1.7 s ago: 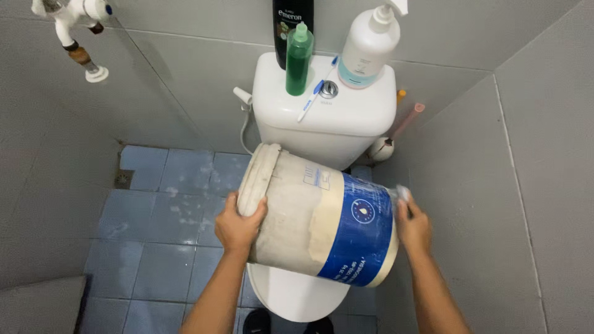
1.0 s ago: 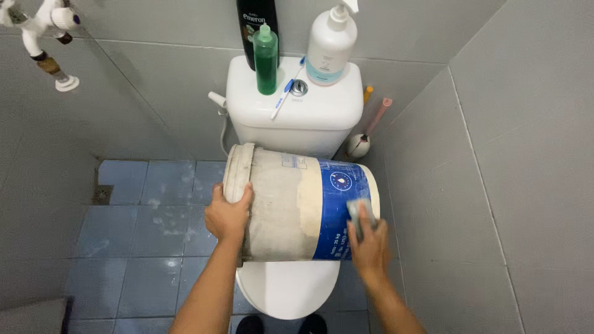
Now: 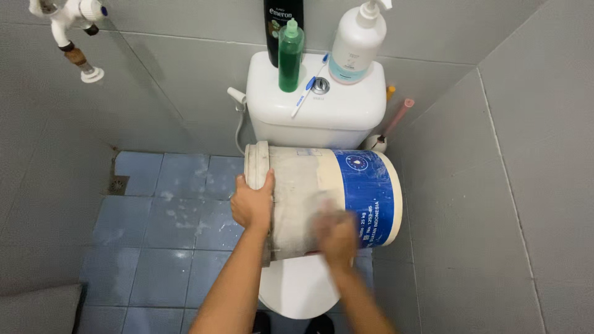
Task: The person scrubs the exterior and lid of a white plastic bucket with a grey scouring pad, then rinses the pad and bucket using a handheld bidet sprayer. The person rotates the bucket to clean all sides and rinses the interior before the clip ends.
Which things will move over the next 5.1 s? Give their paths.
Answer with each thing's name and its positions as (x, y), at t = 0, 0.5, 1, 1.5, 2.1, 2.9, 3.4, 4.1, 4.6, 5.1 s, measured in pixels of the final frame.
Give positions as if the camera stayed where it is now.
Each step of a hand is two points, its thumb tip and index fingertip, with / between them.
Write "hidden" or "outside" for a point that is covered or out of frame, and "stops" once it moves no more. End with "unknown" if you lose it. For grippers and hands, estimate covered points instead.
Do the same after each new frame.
white plastic bucket with blue label: (321, 199) (321, 196) (323, 195) (323, 194) (318, 192) (322, 195) (324, 208) (332, 204) stops
grey scrub brush: (321, 208) (363, 212) (411, 207) (389, 194) (404, 178) (400, 180) (299, 209) (327, 190) (328, 197) (321, 190)
left hand: (273, 171)/(245, 178) (273, 168)/(243, 174) (273, 167)/(245, 173) (273, 164)/(245, 172) (268, 162)/(246, 172) (280, 215)/(244, 195) (280, 241)/(255, 220) (291, 198)/(259, 188) (288, 190)/(259, 184) (286, 187)/(256, 182)
right hand: (325, 216)/(340, 197) (355, 221)/(375, 205) (392, 210)/(415, 205) (366, 198)/(386, 185) (378, 175)/(395, 164) (386, 184)/(405, 171) (295, 223)/(307, 199) (325, 200)/(338, 179) (329, 208)/(341, 187) (328, 203)/(340, 180)

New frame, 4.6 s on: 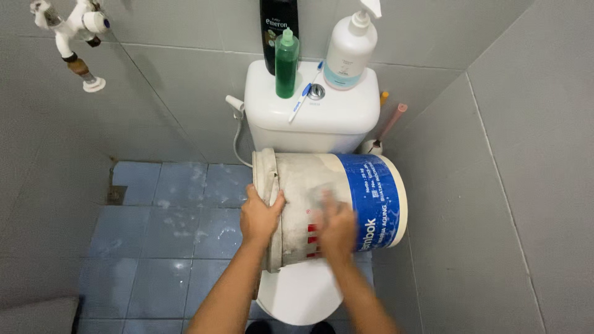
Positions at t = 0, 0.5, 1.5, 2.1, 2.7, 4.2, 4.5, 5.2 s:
white plastic bucket with blue label: (329, 206) (327, 204) (328, 202) (324, 204) (322, 203) (324, 208) (316, 213) (312, 225)
grey scrub brush: (322, 199) (315, 193) (333, 224) (394, 214) (399, 176) (395, 192) (338, 204) (346, 203)
left hand: (283, 193)/(254, 187) (281, 190)/(252, 185) (281, 187)/(253, 183) (278, 189)/(248, 183) (277, 190)/(251, 187) (291, 231)/(244, 205) (283, 244)/(249, 221) (259, 206)/(239, 184)
right hand: (323, 210)/(334, 190) (322, 206)/(333, 184) (334, 228)/(352, 214) (381, 214)/(403, 206) (388, 182)/(404, 170) (380, 197)/(400, 184) (326, 211)/(343, 191) (339, 212)/(356, 194)

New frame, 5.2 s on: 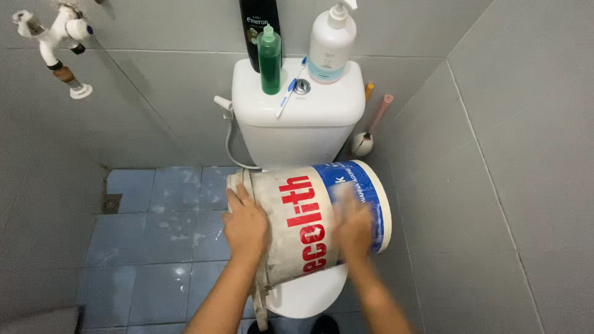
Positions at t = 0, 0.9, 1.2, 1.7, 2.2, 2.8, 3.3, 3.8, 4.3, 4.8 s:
white plastic bucket with blue label: (311, 221) (314, 213) (316, 210) (316, 214) (316, 213) (311, 214) (310, 213) (303, 226) (316, 222) (326, 226)
grey scrub brush: (344, 198) (385, 178) (386, 172) (343, 195) (303, 223) (399, 229) (404, 222) (454, 251) (452, 229) (384, 212)
left hand: (257, 205)/(236, 184) (255, 184)/(235, 169) (258, 188)/(238, 169) (257, 190)/(237, 173) (256, 186)/(238, 170) (259, 188)/(224, 182) (261, 201)/(222, 176) (217, 230)/(201, 212) (231, 253)/(232, 244) (249, 236)/(236, 235)
right hand: (338, 207)/(354, 188) (376, 185)/(388, 168) (379, 179)/(392, 165) (338, 206)/(348, 185) (302, 236)/(312, 209) (403, 224)/(403, 217) (416, 218)/(411, 217) (466, 245)/(454, 255) (462, 227)/(454, 221) (380, 226)/(385, 196)

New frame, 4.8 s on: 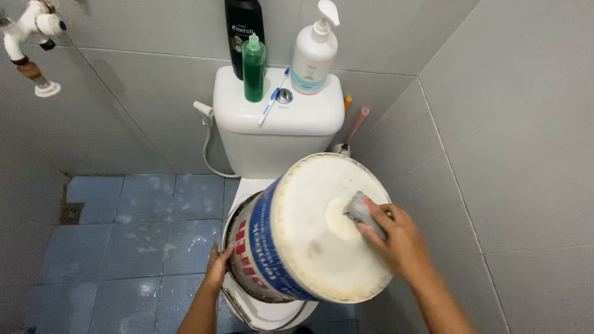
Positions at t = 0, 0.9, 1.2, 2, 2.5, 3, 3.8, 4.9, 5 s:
grey scrub brush: (365, 214) (335, 196) (341, 181) (293, 172) (269, 194) (334, 190) (312, 264) (311, 224) (333, 208)
left hand: (230, 244)/(216, 243) (274, 246)/(244, 221) (271, 246)/(243, 217) (276, 244)/(247, 210) (277, 241)/(249, 211) (273, 237)/(246, 207) (267, 218)/(248, 198) stops
right hand: (361, 228)/(366, 200) (323, 211)/(338, 183) (325, 194)/(340, 169) (287, 181)/(299, 158) (290, 189)/(299, 164) (320, 203)/(332, 182) (310, 280)/(314, 252) (304, 239)/(315, 210) (319, 225)/(330, 198)

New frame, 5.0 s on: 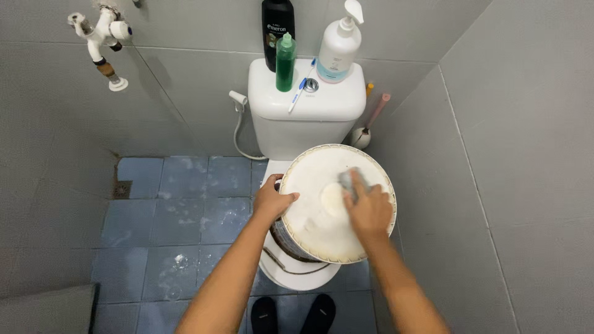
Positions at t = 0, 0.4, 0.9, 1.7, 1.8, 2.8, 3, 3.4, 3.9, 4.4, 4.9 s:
grey scrub brush: (353, 185) (397, 195) (398, 186) (382, 250) (377, 249) (309, 211) (349, 147) (376, 147) (353, 174) (329, 191) (337, 170)
left hand: (297, 196)/(282, 177) (296, 196)/(281, 174) (296, 195)/(281, 172) (294, 191)/(278, 170) (294, 190)/(278, 170) (269, 178)/(277, 171) (308, 205)/(283, 181) (309, 210)/(280, 183) (308, 207)/(284, 181) (310, 203)/(286, 179) (314, 208)/(287, 182)
right hand: (340, 199)/(350, 176) (379, 209)/(393, 185) (387, 197)/(400, 176) (367, 266)/(376, 239) (365, 263)/(373, 237) (312, 222)/(308, 197) (326, 158)/(336, 137) (353, 153)/(367, 134) (343, 184)/(355, 162) (333, 195)/(340, 170) (328, 182)/(336, 157)

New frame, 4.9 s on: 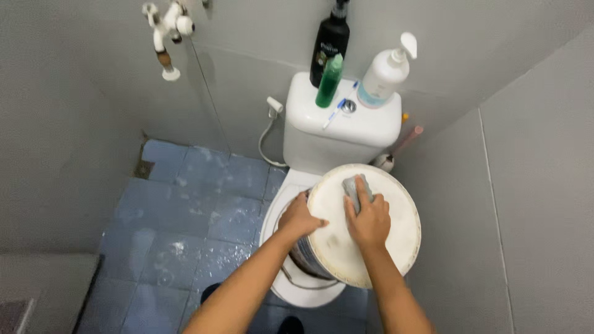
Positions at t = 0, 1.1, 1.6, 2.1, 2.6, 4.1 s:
white plastic bucket with blue label: (355, 228) (326, 209) stops
grey scrub brush: (357, 192) (336, 184) (333, 192) (336, 194) (337, 196) (342, 210)
white handheld bidet sprayer: (275, 106) (260, 107) (238, 107) (272, 166) (286, 185) (284, 191)
left hand: (327, 225)/(304, 194) (252, 125)/(261, 117) (250, 141)/(256, 130) (291, 195)/(293, 189) (297, 204)/(297, 198) (289, 208)/(297, 202)
right hand: (346, 202)/(358, 179) (323, 191)/(345, 171) (321, 197)/(349, 182) (320, 205)/(348, 183) (318, 208)/(349, 188) (356, 214)/(343, 201)

